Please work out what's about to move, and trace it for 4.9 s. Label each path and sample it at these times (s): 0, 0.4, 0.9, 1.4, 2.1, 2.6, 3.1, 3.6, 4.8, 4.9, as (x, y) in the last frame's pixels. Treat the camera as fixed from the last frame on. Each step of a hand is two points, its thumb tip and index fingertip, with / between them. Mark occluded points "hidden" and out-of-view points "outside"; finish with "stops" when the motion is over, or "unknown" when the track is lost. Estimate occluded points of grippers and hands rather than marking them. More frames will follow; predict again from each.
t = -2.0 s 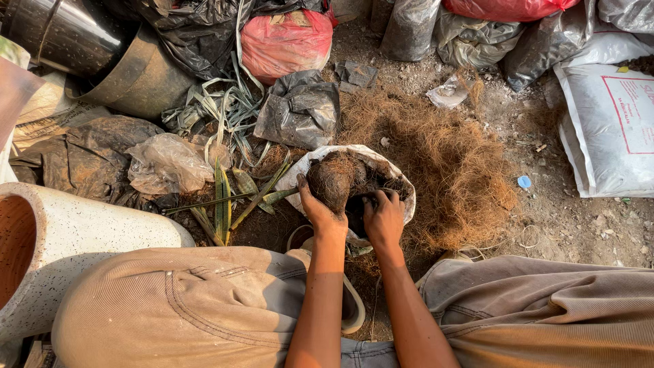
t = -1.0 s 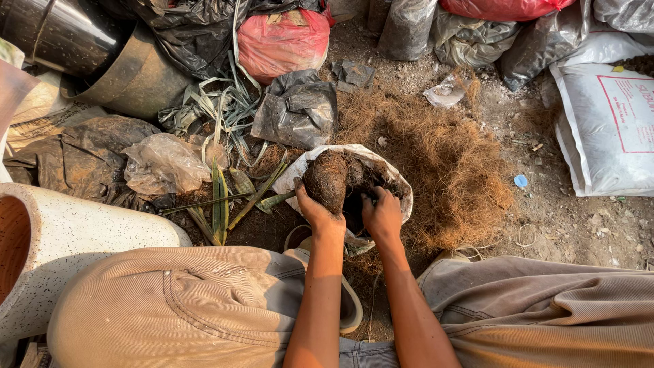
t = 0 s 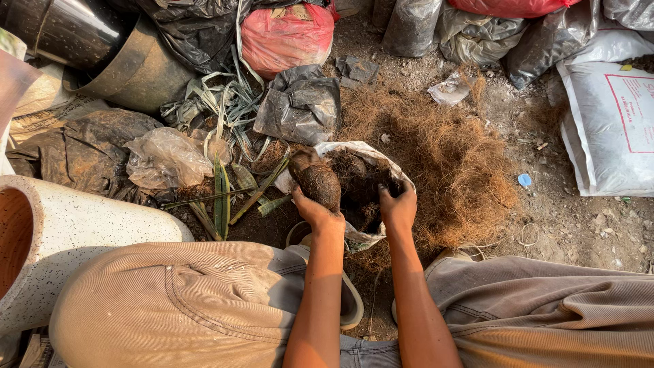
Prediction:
sprouted coconut with green shoot: (320, 186) (322, 188) (336, 184) (357, 181) (371, 181) (379, 183) (373, 189) (384, 182) (375, 172) (374, 174)
clump of dark soil: (393, 187) (398, 183) (373, 165) hidden hidden hidden hidden hidden hidden hidden
left hand: (294, 187)/(301, 179) (295, 187)/(305, 181) (312, 172)/(317, 173) (343, 163)/(352, 168) (338, 163)/(345, 160) (372, 168)/(367, 163) (372, 171)/(349, 163) (359, 162)/(348, 146) (342, 165)/(340, 163) (342, 165)/(336, 167)
right hand: (383, 192)/(400, 186) (387, 182)/(394, 186) (377, 167)/(383, 154) (375, 176)/(379, 155) (372, 176)/(382, 161) (408, 168)/(389, 166) (389, 169)/(381, 161) (407, 169)/(400, 161) (370, 177)/(383, 158) (368, 185)/(380, 159)

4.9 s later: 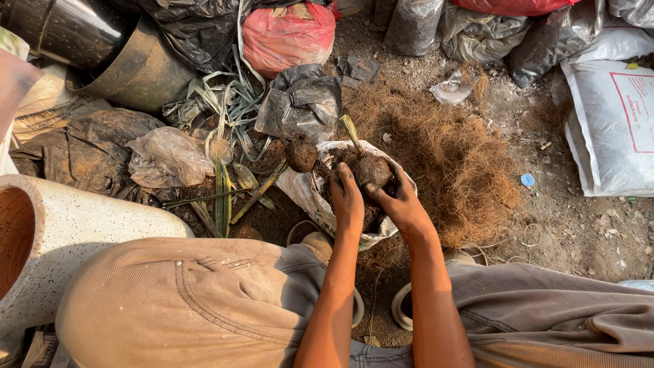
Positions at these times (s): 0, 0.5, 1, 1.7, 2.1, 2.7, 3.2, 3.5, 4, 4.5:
sprouted coconut with green shoot: (373, 174) (370, 176) (385, 187) (381, 192) (373, 195) (376, 194) (371, 191) (382, 193) (368, 203) (376, 195)
left hand: (342, 165)/(335, 167) (350, 158)/(349, 158) (366, 162)/(376, 159) (367, 162)/(372, 153) (322, 160)/(354, 161) (322, 160)/(357, 166) (350, 159)/(364, 166) (373, 161)/(363, 157) (355, 159)/(355, 178) (295, 185)/(327, 167)
right hand: (368, 185)/(379, 159) (366, 197)/(378, 158) (418, 168)/(399, 162) (405, 169)/(391, 169) (394, 169)/(383, 164) (399, 170)/(385, 170) (399, 171)/(376, 172) (402, 166)/(386, 172) (380, 181)/(382, 171) (396, 172)/(391, 171)

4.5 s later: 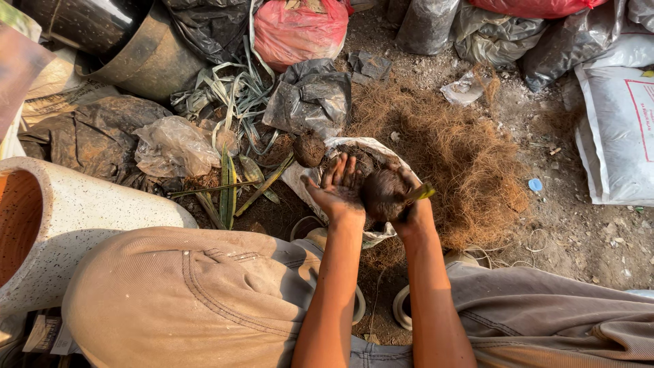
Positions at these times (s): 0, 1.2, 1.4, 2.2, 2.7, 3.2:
left hand: (304, 182)/(337, 165) (360, 164)/(377, 166) (364, 164)/(384, 176) (368, 157)/(384, 168) (357, 165)/(364, 164) (305, 172)/(338, 171)
right hand: (405, 172)/(400, 171) (401, 169)/(390, 165) (400, 167)/(386, 167) (418, 172)/(399, 175) (396, 173)/(381, 174) (402, 172)/(386, 170)

